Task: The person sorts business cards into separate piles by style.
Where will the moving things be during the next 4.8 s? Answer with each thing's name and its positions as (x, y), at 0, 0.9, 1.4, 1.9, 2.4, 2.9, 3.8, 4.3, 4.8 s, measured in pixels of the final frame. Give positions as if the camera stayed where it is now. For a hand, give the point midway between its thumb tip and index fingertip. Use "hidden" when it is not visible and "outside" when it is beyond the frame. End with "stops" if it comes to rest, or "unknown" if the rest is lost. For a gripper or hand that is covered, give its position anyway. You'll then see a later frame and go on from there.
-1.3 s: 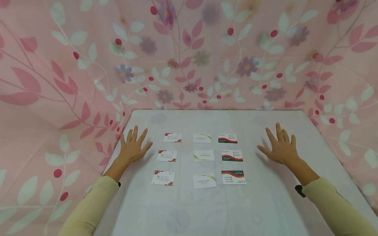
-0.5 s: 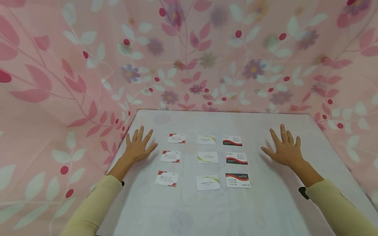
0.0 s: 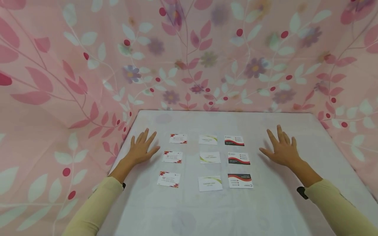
left hand: (156, 140) (162, 135) (169, 135) stops
right hand: (263, 140) (211, 132) (188, 134) (183, 137) stops

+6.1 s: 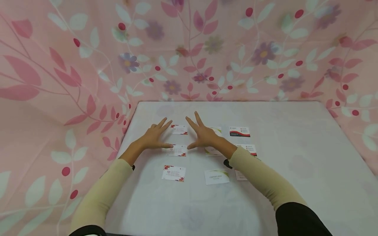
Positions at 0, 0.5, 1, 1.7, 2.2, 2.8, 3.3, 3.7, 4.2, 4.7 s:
white business card with red flowers: (178, 150) (178, 150) (178, 150) (176, 150) (176, 150) (177, 144) (177, 137) (177, 134) (178, 129) (179, 130)
left hand: (171, 134) (171, 139) (172, 147) (171, 150) (171, 150) (171, 144) (170, 138) (170, 135) (172, 129) (173, 130)
right hand: (185, 133) (183, 136) (177, 146) (179, 151) (180, 149) (181, 140) (180, 138) (181, 135) (183, 130) (183, 130)

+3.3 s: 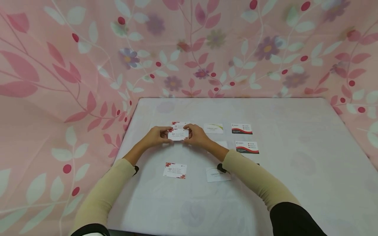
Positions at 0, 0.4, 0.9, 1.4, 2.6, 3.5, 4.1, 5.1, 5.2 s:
white business card with red flowers: (178, 134) (178, 132) (179, 126) stops
left hand: (171, 136) (171, 132) (173, 127) (174, 127) (174, 128) (171, 126) (171, 136) (171, 157) (170, 159)
right hand: (181, 136) (182, 132) (184, 127) (184, 127) (185, 127) (184, 129) (185, 137) (183, 157) (183, 159)

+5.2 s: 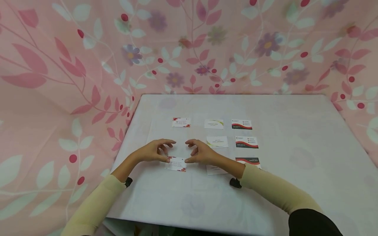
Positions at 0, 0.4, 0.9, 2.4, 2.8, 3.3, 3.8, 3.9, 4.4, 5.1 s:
white business card with red flowers: (176, 164) (176, 164) (176, 163) (179, 149) (179, 140) (180, 134) (180, 129) (181, 128) (181, 123) (181, 122)
left hand: (171, 153) (169, 159) (171, 162) (172, 149) (171, 141) (172, 135) (173, 130) (173, 129) (175, 125) (176, 122)
right hand: (183, 153) (181, 159) (180, 163) (184, 146) (184, 142) (185, 136) (186, 130) (186, 129) (186, 124) (186, 122)

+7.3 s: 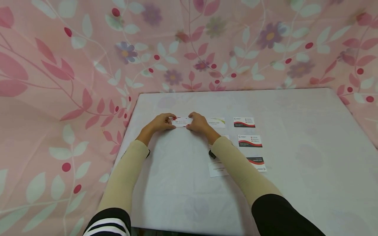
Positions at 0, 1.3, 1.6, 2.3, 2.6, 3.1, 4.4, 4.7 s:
left hand: (175, 122) (178, 120) (193, 120) (207, 120) (209, 122) stops
right hand: (186, 122) (194, 121) (207, 120) (221, 120) stops

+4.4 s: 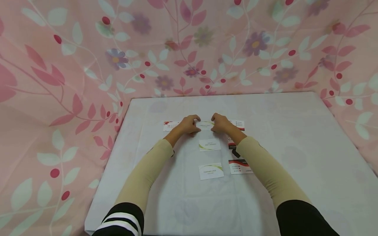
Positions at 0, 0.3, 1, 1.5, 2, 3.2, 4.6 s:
white business card with green curves: (210, 145) (210, 145) (210, 145) (210, 145) (210, 145) (208, 145) (205, 139)
left hand: (200, 125) (200, 125) (201, 126) (202, 131) (200, 140) (201, 146) (200, 140)
right hand: (211, 125) (211, 124) (210, 124) (213, 130) (216, 139) (214, 145) (209, 140)

